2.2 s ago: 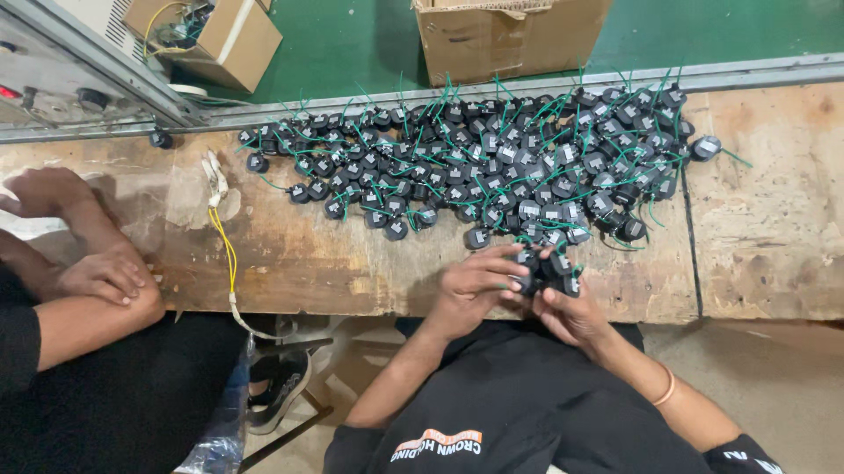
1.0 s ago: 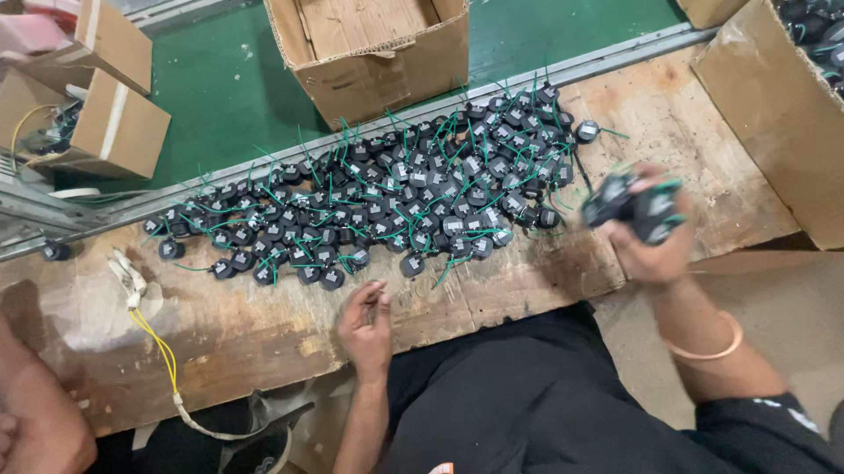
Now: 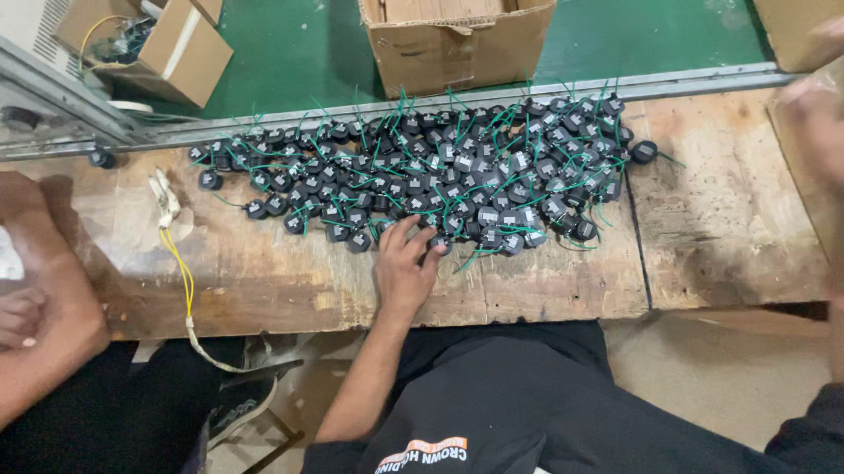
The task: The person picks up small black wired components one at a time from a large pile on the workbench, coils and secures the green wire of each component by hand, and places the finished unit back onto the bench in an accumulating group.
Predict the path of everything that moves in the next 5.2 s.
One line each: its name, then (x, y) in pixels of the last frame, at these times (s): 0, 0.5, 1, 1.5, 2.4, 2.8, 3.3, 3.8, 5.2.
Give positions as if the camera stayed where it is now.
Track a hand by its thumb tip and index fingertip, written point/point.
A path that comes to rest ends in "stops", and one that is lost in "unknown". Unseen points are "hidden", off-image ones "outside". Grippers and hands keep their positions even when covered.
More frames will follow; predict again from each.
black component with green wire: (440, 245) (431, 270) (486, 293) (493, 295) (492, 289) hidden hidden hidden hidden
black component with green wire: hidden hidden hidden hidden (480, 271) (491, 296) (488, 294) (493, 291) hidden
black component with green wire: (359, 241) (359, 241) (359, 241) (359, 241) (359, 241) (359, 241) (362, 240) (416, 271) (493, 311)
left hand: (439, 251)/(429, 233) (430, 272)/(424, 260) (480, 294)/(471, 287) (425, 237)/(418, 215) (466, 259)/(474, 253) (480, 305)/(473, 294) (385, 245)/(367, 238) (417, 272)/(416, 266) (396, 253)/(384, 231)
right hand: (739, 89)/(789, 29) (479, 309)/(474, 256) (472, 313)/(474, 289) (476, 303)/(477, 285) (476, 303)/(480, 262) (478, 306)/(476, 284) (480, 309)/(476, 282) (477, 304)/(471, 280) (464, 324)/(481, 309)

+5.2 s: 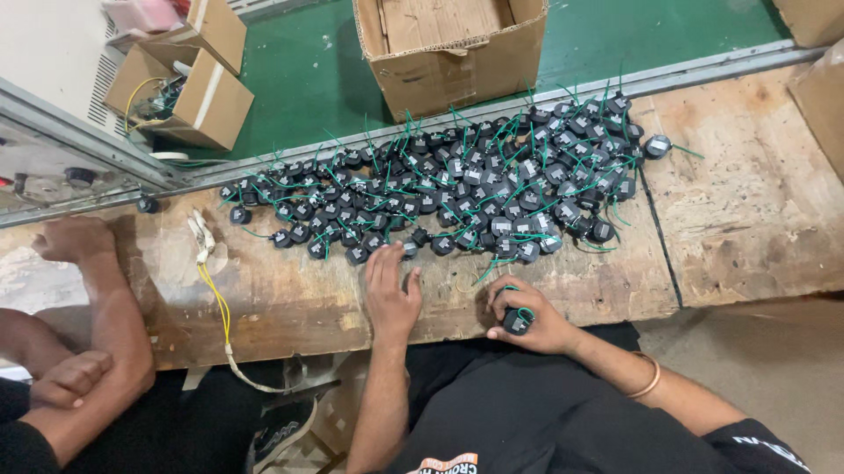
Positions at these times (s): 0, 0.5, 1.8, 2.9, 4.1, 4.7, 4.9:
black component with green wire: (517, 320) (517, 320) (526, 315) (548, 292) (551, 299) hidden hidden
black component with green wire: (373, 242) (373, 267) (496, 311) (530, 282) (531, 284) hidden hidden
black component with green wire: (409, 248) (409, 248) (409, 248) (411, 269) (508, 299) (529, 288) (527, 284)
black component with green wire: (356, 254) (356, 254) (356, 254) (356, 254) (356, 254) (357, 256) (377, 268)
left hand: (416, 270)/(403, 249) (379, 261)/(375, 256) (486, 316)/(485, 307) (420, 270)/(413, 259) (487, 302)/(489, 297) (382, 264)/(362, 260) (395, 265)/(373, 258)
right hand: (489, 335)/(504, 319) (490, 335)/(504, 318) (499, 328)/(490, 293) (527, 304)/(513, 273) (515, 312)/(517, 277) (541, 294)/(532, 260) (544, 285)/(532, 256)

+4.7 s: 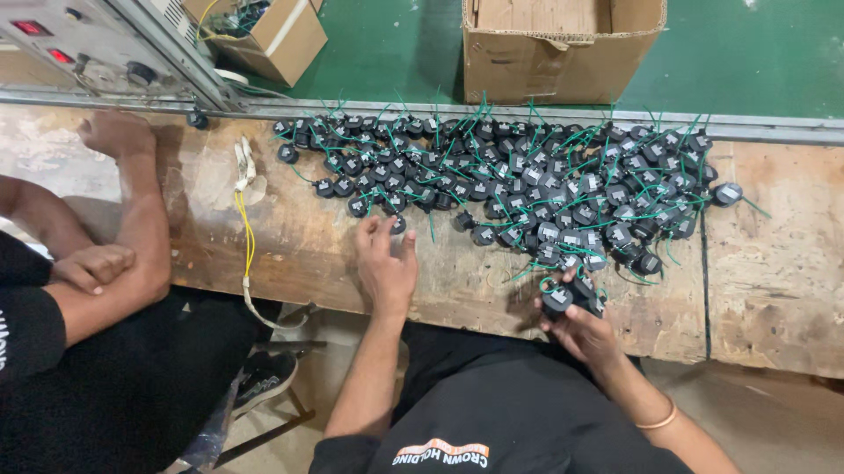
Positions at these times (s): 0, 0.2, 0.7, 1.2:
black component with green wire: (396, 224) (409, 241) (543, 292) (533, 303)
left hand: (415, 238)/(398, 229) (426, 243)/(406, 230) (530, 298)/(533, 282) (518, 300)/(512, 292)
right hand: (566, 308)/(564, 274) (572, 300)/(564, 270) (557, 309)/(557, 268) (538, 315)/(553, 276)

